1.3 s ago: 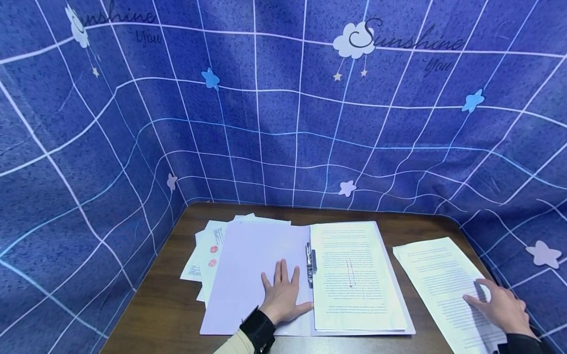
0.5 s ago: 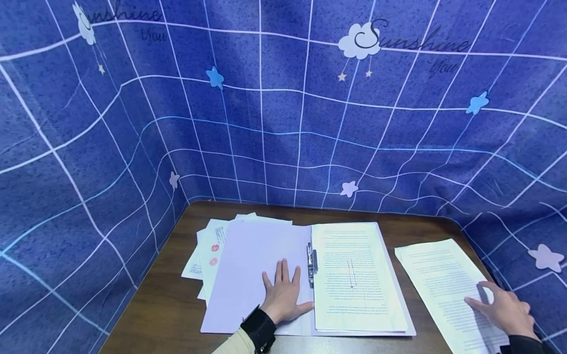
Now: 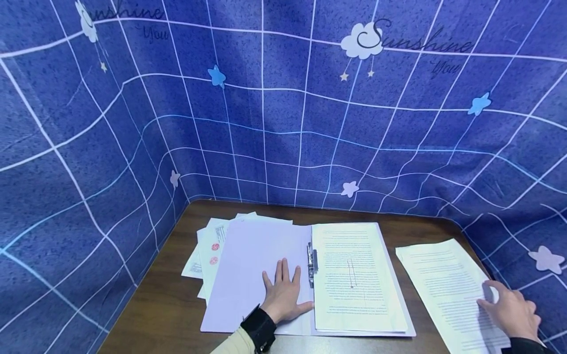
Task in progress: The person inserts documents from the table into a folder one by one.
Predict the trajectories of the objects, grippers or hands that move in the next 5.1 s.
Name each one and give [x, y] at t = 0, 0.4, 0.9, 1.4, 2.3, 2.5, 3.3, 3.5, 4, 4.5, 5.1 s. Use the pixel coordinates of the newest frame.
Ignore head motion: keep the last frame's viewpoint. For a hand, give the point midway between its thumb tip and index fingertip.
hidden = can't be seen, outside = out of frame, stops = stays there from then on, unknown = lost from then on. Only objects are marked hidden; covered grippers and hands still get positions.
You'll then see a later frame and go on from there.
white printed text document: [453, 294] [453, 296] [454, 297] [460, 297] [466, 271] [463, 262] [432, 258] [420, 257] [391, 260] [369, 265] [354, 269]
right hand: [478, 295] [489, 293] [491, 299] [496, 294] [514, 263] [513, 256] [478, 250] [462, 249] [428, 250] [402, 253] [387, 257]

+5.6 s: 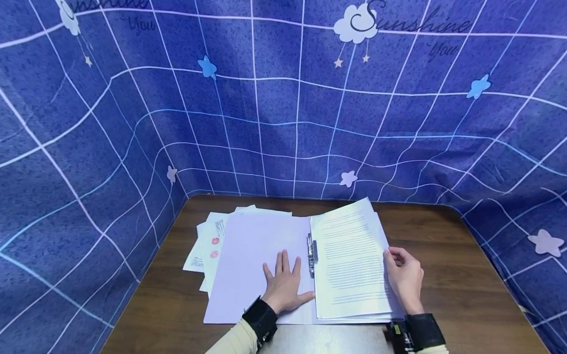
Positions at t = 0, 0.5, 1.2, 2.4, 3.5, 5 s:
white printed text document: [353, 262] [353, 263] [352, 262] [352, 263] [356, 273] [356, 273]
drawing sheet with red stamps: [214, 249] [214, 249] [214, 249] [214, 249] [214, 249] [224, 226]
right hand: [382, 250] [381, 251] [382, 252] [363, 259] [331, 286] [332, 287]

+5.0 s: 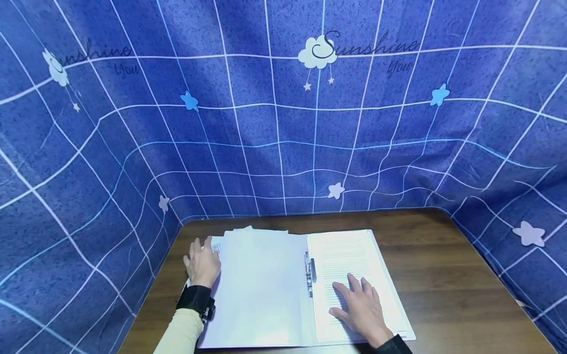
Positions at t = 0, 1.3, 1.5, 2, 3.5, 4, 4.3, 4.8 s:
drawing sheet with red stamps: [217, 247] [213, 254] [213, 254] [210, 259] [200, 238] [204, 196] [227, 192] [263, 209]
left hand: [206, 245] [202, 258] [203, 255] [197, 254] [170, 215] [171, 183] [189, 177] [222, 187]

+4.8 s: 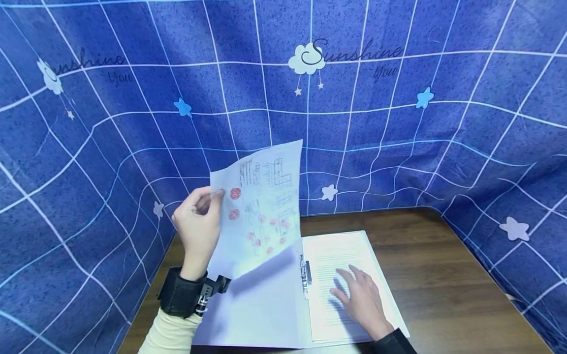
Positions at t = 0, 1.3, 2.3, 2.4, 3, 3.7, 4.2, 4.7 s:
drawing sheet with red stamps: [257, 210] [324, 254] [366, 270] [367, 271] [356, 275] [343, 279] stops
left hand: [216, 190] [273, 228] [297, 310] stops
right hand: [328, 279] [356, 256] [395, 276] [396, 277] [386, 277] [372, 279] [368, 277] [331, 295]

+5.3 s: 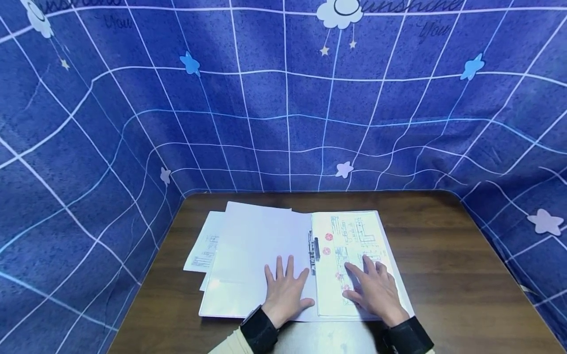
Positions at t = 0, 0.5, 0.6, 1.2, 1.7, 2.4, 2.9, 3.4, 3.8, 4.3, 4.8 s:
white sheet with line drawings: [206, 245] [206, 245] [206, 245] [206, 245] [215, 236] [215, 235] [216, 236] [217, 237] [208, 231] [209, 217] [197, 186]
left hand: [305, 285] [267, 246] [255, 239] [215, 235] [204, 243] [204, 244] [196, 245] [195, 246] [181, 225] [168, 209] [136, 182]

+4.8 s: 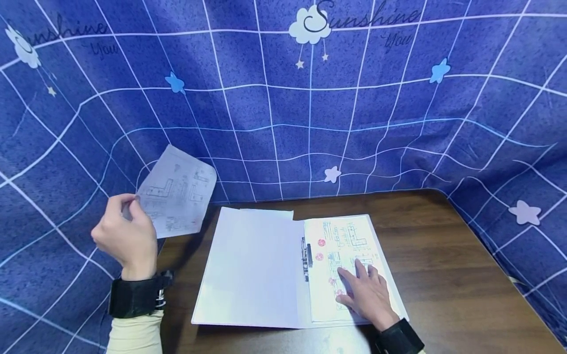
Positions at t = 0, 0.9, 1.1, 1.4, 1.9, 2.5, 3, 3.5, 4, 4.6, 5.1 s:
white sheet with line drawings: [176, 193] [219, 186] [242, 199] [265, 216] [294, 250] [300, 251] [324, 249] [351, 245] [370, 252] [367, 256] [347, 262]
left hand: [126, 197] [157, 184] [184, 188] [216, 197] [248, 211] [254, 214] [257, 220] [294, 276] [299, 291] stops
right hand: [333, 285] [335, 276] [338, 259] [341, 239] [337, 238] [337, 248] [358, 247] [383, 249] [402, 258] [398, 260] [378, 261]

